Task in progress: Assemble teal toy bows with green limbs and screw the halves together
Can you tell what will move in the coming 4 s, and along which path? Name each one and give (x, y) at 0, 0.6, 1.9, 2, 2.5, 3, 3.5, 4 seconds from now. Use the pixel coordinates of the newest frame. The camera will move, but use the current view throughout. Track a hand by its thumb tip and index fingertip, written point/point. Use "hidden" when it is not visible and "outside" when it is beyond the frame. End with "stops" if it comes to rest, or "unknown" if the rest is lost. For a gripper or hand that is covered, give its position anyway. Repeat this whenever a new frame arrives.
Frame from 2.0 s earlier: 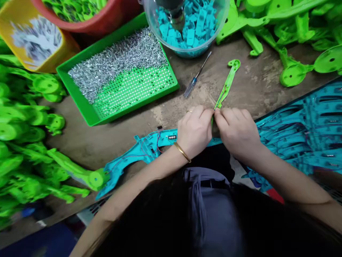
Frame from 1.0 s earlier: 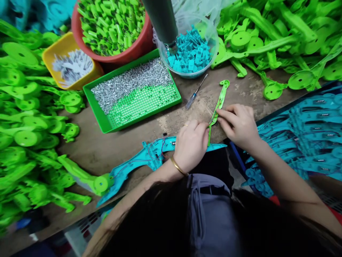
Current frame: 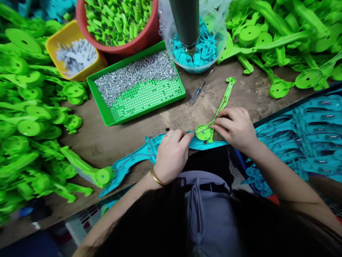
teal toy bow half with wires: (155, 148) (155, 147) (155, 152) (153, 151) (149, 143) (147, 144) (145, 148) (149, 146)
green limb inner half: (220, 110) (220, 110) (218, 110) (218, 113) (213, 113) (213, 113) (213, 113) (216, 111)
translucent blade insert: hidden hidden hidden hidden hidden hidden (267, 89) (217, 109)
left hand: (190, 140)/(193, 135) (184, 139)/(189, 138) (175, 139)/(183, 142) (175, 136)/(182, 139) (178, 142)/(180, 137) (174, 138)/(180, 137) (198, 140)/(196, 128) (216, 151)/(198, 121)
right hand: (214, 127)/(215, 125) (211, 129)/(209, 126) (189, 155)/(191, 142) (186, 150)/(188, 140) (225, 16)/(219, 18) outside (290, 77)/(311, 44) (225, 115)/(229, 113)

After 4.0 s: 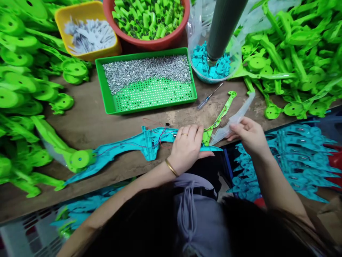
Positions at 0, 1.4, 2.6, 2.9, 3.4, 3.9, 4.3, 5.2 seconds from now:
teal toy bow half with wires: (150, 143) (148, 142) (148, 143) (148, 144) (146, 148) (145, 147) (147, 144) (145, 143)
green limb inner half: (219, 120) (218, 120) (219, 123) (220, 124) (233, 111) (223, 119) hidden hidden
translucent blade insert: (235, 120) (221, 118) (229, 121) stops
green limb cover half: hidden hidden hidden hidden (236, 115) (231, 120) (220, 123) (220, 120)
left hand: (216, 157)/(202, 127) (213, 154)/(214, 132) (212, 151)/(214, 133) (214, 152)/(216, 134) (221, 130)/(219, 123) (202, 153)/(198, 135) (201, 155)/(194, 134) (207, 153)/(210, 137)
right hand: (231, 125)/(232, 124) (217, 125)/(232, 132) (285, 57)/(289, 53) (305, 45)/(300, 45) (218, 138)/(219, 113) (214, 148)/(209, 124) (204, 150)/(198, 130) (210, 146)/(204, 121)

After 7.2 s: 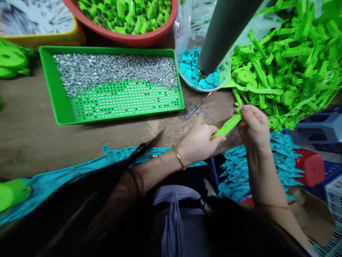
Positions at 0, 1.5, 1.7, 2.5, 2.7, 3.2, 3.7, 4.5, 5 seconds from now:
teal toy bow half with wires: (118, 158) (120, 161) (120, 161) (120, 161) (120, 161) (120, 161) (123, 169) (128, 161) (129, 160)
translucent blade insert: hidden (230, 142) (229, 145) (227, 146) (229, 146) (205, 156) stops
green limb cover half: (227, 127) (228, 136) (227, 137) (223, 136) (224, 137) (210, 143) stops
left hand: (225, 138)/(218, 144) (200, 155)/(196, 152) (200, 155)/(193, 150) (201, 158)/(190, 154) (202, 157)/(192, 152) (74, 168)/(83, 164) (119, 151)/(126, 144) (133, 168)/(139, 158) (133, 165)/(140, 158)
right hand: (244, 107)/(237, 111) (202, 154)/(209, 142) (202, 152)/(211, 141) (242, 126)/(234, 122) (253, 104)/(243, 108) (205, 124)/(205, 117) (143, 148)/(140, 144) (137, 145)/(133, 142) (136, 153)/(137, 148)

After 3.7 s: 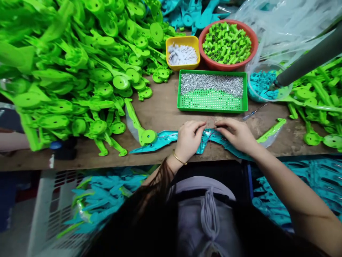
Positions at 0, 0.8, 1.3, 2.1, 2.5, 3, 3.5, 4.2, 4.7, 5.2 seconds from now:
teal toy bow half with wires: (203, 138) (204, 136) (203, 136) (202, 139) (203, 137) (196, 140) (195, 140) (195, 139) (200, 141) (202, 140)
left hand: (204, 127)/(206, 124) (206, 142)/(207, 137) (205, 140)/(206, 138) (207, 148)/(207, 138) (212, 145)/(211, 141) (173, 138)/(175, 135) (176, 140)/(177, 136) (178, 142)/(177, 137) (192, 141)/(194, 138) (198, 140)/(198, 137)
right hand: (218, 129)/(214, 127) (212, 127)/(207, 126) (209, 132)/(206, 131) (208, 132)/(210, 131) (209, 134)/(203, 132) (184, 135)/(187, 133) (185, 135)/(189, 135) (185, 135)/(188, 136) (211, 146)/(207, 141) (214, 144)/(209, 140)

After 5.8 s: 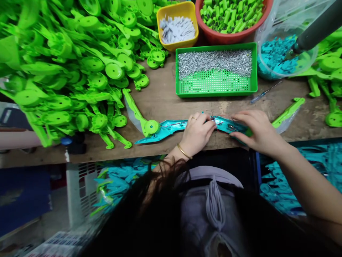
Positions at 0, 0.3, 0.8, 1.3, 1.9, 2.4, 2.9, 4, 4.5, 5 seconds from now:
left hand: (216, 126)/(214, 125) (216, 125)/(214, 125) (219, 126)/(218, 123) (217, 121)/(218, 117) (219, 125)/(217, 125) (219, 124)/(217, 124) (224, 130)/(217, 125) (218, 124)/(218, 123) stops
right hand: (232, 134)/(229, 118) (227, 132)/(223, 120) (220, 123)/(218, 120) (227, 127)/(224, 120) (227, 133)/(227, 126) (233, 133)/(234, 132) (230, 124)/(227, 124) (231, 128)/(228, 126) (223, 122)/(220, 119) (223, 121)/(221, 119)

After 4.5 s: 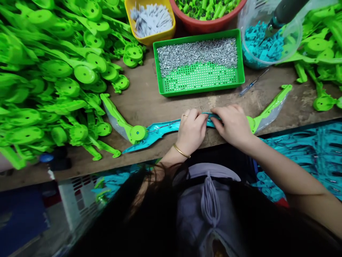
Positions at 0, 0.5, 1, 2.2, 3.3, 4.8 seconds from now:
left hand: (207, 119)/(207, 119) (208, 118)/(208, 119) (207, 116)/(207, 118) (207, 120)/(207, 123) (206, 123)/(207, 121) (196, 133)/(199, 125)
right hand: (213, 119)/(210, 116) (213, 117)/(211, 116) (213, 115)/(213, 115) (213, 117)/(212, 118) (215, 121)/(211, 118) (226, 126)/(222, 123)

